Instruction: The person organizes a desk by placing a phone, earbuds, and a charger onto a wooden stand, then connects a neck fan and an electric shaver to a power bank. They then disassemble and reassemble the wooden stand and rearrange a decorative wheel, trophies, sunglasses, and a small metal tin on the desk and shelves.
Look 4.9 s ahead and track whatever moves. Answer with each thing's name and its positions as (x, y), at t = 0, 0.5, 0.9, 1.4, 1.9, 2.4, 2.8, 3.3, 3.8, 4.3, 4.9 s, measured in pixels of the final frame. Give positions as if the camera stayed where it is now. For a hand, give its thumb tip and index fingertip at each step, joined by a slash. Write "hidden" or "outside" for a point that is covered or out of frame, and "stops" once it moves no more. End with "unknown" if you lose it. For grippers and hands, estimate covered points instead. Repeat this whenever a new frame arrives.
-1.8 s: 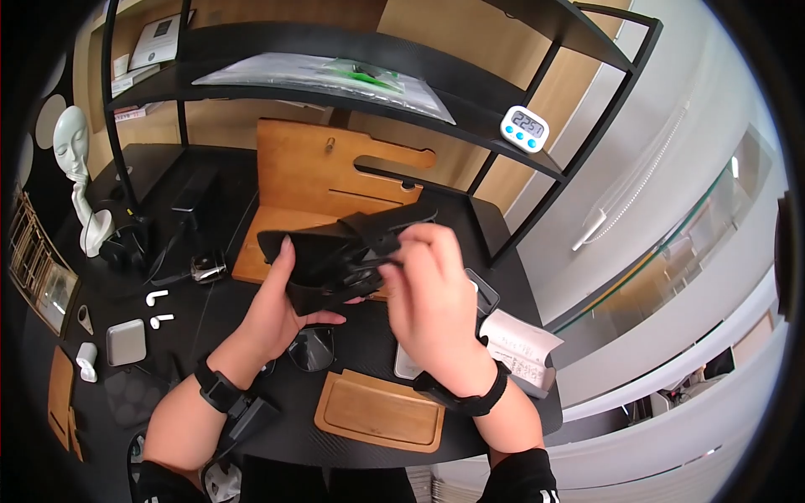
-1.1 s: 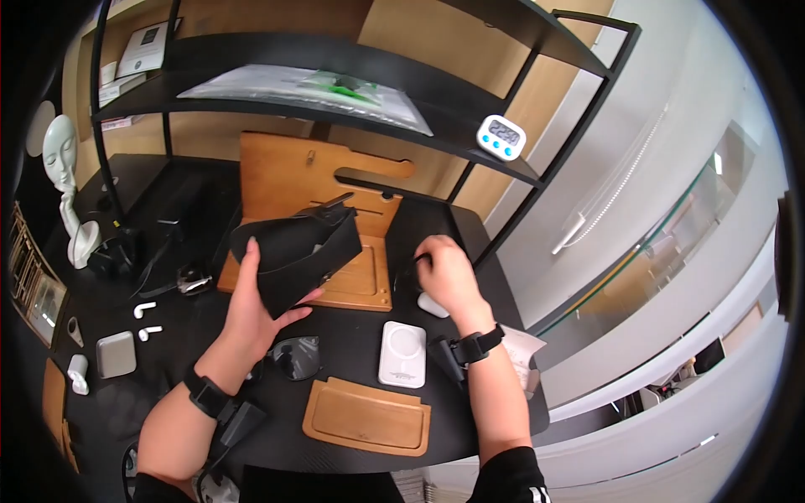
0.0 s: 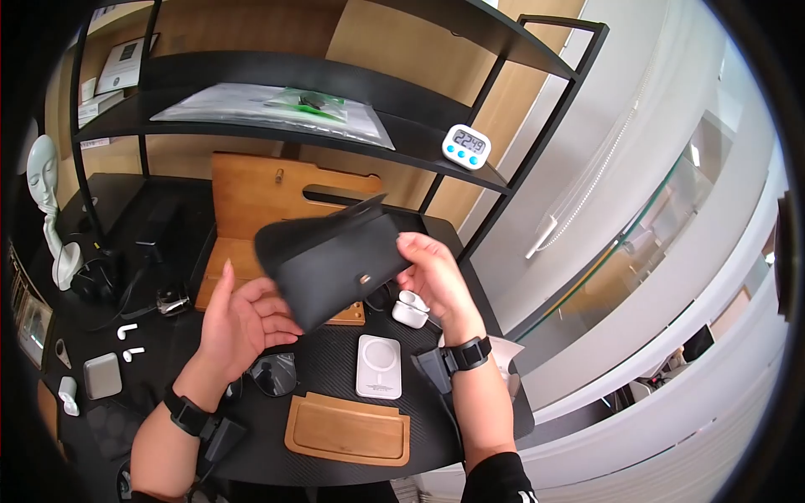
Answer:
black leather pouch: (335, 262) (405, 231) (420, 229) (410, 242) stops
left hand: (222, 260)/(283, 276) (238, 267)/(278, 292) (240, 269)/(278, 292) (243, 272)/(280, 294) (253, 278)/(286, 296) (260, 284)/(287, 296) (254, 277)/(276, 286) (117, 251)/(113, 253) (101, 255)/(95, 250) (106, 252)/(101, 248) (105, 244)/(101, 248)
right hand: (403, 241)/(395, 243) (453, 246)/(448, 243) (469, 245)/(465, 233) (427, 257)/(433, 244) (408, 264)/(408, 242) (356, 380)/(386, 358) (353, 395)/(384, 369) (322, 440)/(327, 396) (388, 361)/(376, 368) (390, 335)/(381, 345) (366, 345)/(358, 351)

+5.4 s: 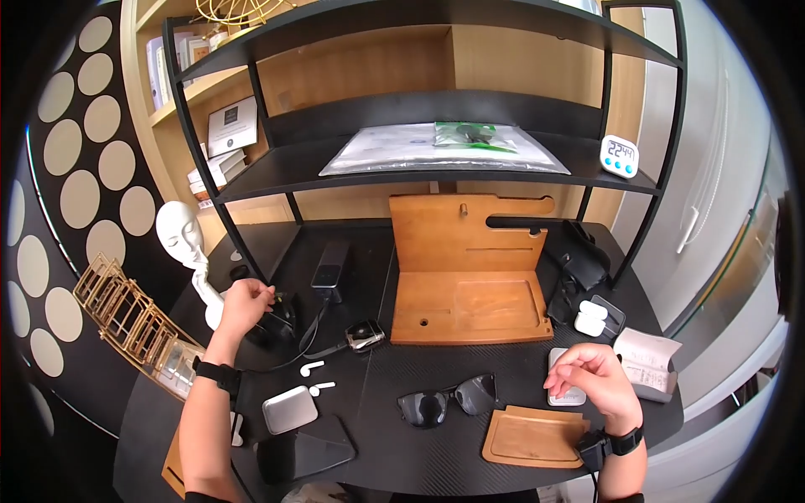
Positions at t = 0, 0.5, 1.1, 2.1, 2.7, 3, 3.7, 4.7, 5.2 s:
black charging cable with yellow plug: (275, 298) (334, 292) (334, 295) (331, 296) (327, 296) (323, 296) (320, 298) hidden hidden
black shaver charging cable: (314, 353) (314, 353) (314, 353) (314, 353) (314, 353) (314, 353) (314, 353) (314, 353) (321, 336)
left hand: (273, 288)/(268, 297) (334, 293)/(316, 294) (332, 297)/(316, 300) (333, 292)/(325, 301) (329, 293)/(324, 302) (327, 294)/(323, 302) (323, 293)/(318, 300) (333, 298)/(321, 295) (352, 351)/(354, 328)

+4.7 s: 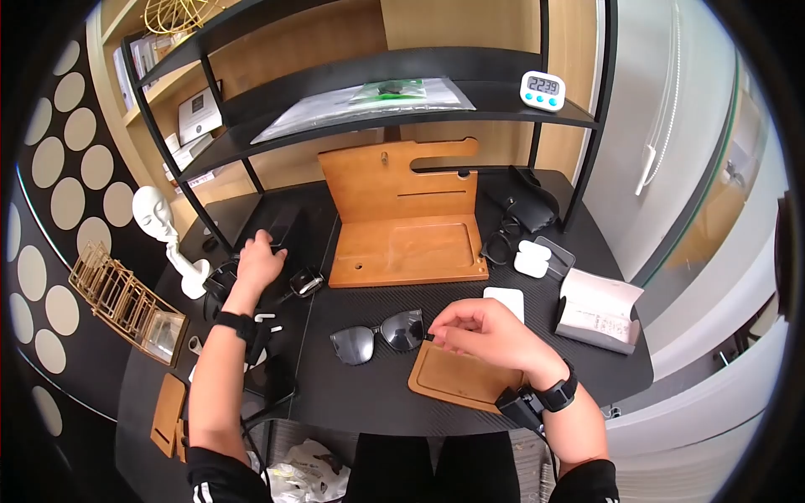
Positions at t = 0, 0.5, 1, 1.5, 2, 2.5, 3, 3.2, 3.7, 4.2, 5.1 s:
black shaver charging cable: (275, 299) (275, 283) (276, 266) (282, 259) (278, 269) (275, 258) (264, 256) (245, 265) (253, 268) (269, 273) (269, 273)
silver electric shaver: (306, 282) (310, 279) (293, 268) (297, 262) (299, 270) (299, 246) (346, 211) (334, 246) (341, 293) (355, 302) (349, 303)
clear shaver cap: hidden hidden hidden hidden (307, 277) (309, 236) (358, 204) (346, 234) (335, 280) (337, 304) (333, 293)
left hand: (279, 251)/(270, 250) (298, 298)/(301, 278) (271, 263)/(280, 261) (274, 258)/(283, 256) (275, 273)/(282, 273) (278, 256)/(279, 273) (258, 244)/(266, 253) (233, 242)/(223, 232) (292, 254)/(286, 227) (346, 328)/(342, 257) (339, 300)/(339, 275)
right hand: (441, 336)/(434, 335) (438, 337)/(434, 338) (439, 337)/(434, 337) (302, 275)/(293, 280) (309, 256)/(303, 262) (286, 240)/(291, 241) (341, 200)/(342, 207) (332, 237)/(328, 239) (325, 306)/(337, 290) (345, 319)/(341, 290) (354, 322)/(348, 288)

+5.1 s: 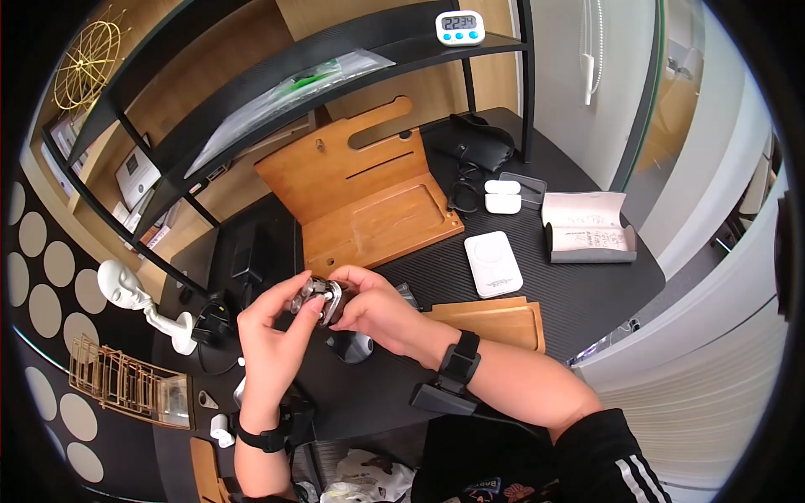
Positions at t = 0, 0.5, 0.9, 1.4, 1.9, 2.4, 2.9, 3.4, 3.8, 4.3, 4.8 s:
silver electric shaver: (330, 302) (347, 279) (341, 285) (355, 247) (427, 262) (431, 272) (440, 274) stops
clear shaver cap: (308, 297) (278, 316) (276, 330) stops
left hand: (316, 302)/(307, 276) (271, 306)/(277, 307) (263, 318)/(258, 314) (294, 332)/(280, 322) (320, 346)/(304, 315) (365, 382)/(358, 334) (347, 366)/(329, 321) (382, 363)/(332, 274) (438, 404)/(444, 287) (536, 206)/(483, 176) (537, 173)/(497, 147)
right hand: (340, 320)/(323, 287) (348, 300)/(343, 275) (346, 304)/(334, 280) (352, 246)/(356, 241) (424, 259)/(438, 251) (431, 260)/(432, 260) (409, 241)/(412, 224) (326, 305)/(315, 250) (316, 418)/(278, 345) (394, 242)/(407, 278) (460, 202)/(486, 214)

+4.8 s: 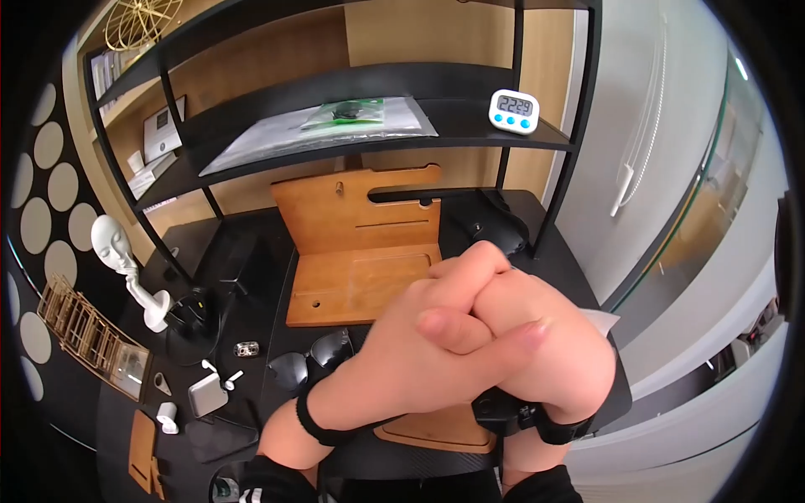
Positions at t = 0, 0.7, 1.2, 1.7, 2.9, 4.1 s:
dark rectangular power bank: (239, 265) (239, 265) (243, 258) (233, 270) (199, 350) (186, 340)
left hand: (535, 334)/(508, 281) (418, 308)/(372, 287) (255, 274)/(240, 245) (231, 298)/(217, 250) (195, 355)/(180, 321) (141, 36)/(119, 40)
right hand: (452, 331)/(475, 340) (426, 299)/(454, 301) (413, 326)/(418, 290) (411, 340)/(409, 296) (403, 385)/(398, 324) (465, 285)/(467, 250)

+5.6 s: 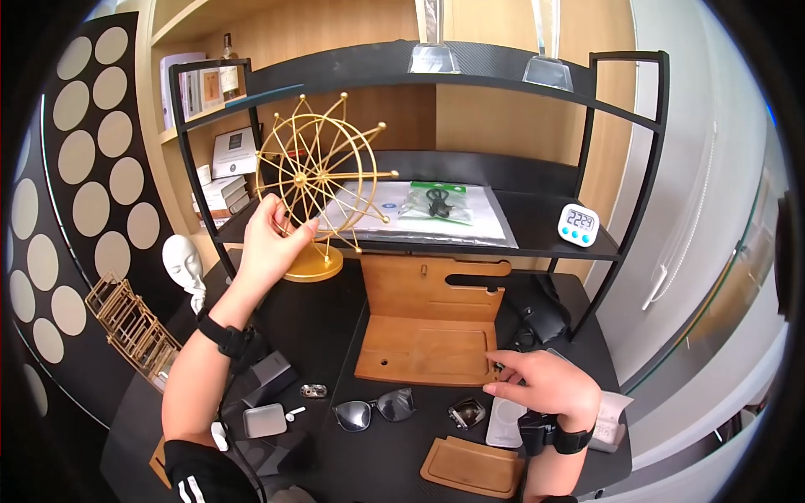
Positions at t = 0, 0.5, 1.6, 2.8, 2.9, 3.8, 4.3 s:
gold decorative Ferris wheel: (317, 177) (278, 166) (261, 162) (268, 160) (270, 160) (312, 141) (312, 141)
left hand: (313, 225)/(278, 224) (268, 189)/(250, 201) (273, 191)/(250, 187) (279, 191)/(251, 182) (280, 190)/(253, 181) (317, 121)/(278, 75) (460, 36)/(412, 22)
right hand: (490, 389)/(496, 360) (479, 391)/(490, 366) (475, 390)/(489, 370) (475, 389)/(495, 375) (475, 388)/(495, 376) (476, 391)/(498, 381) (508, 367)/(521, 332)

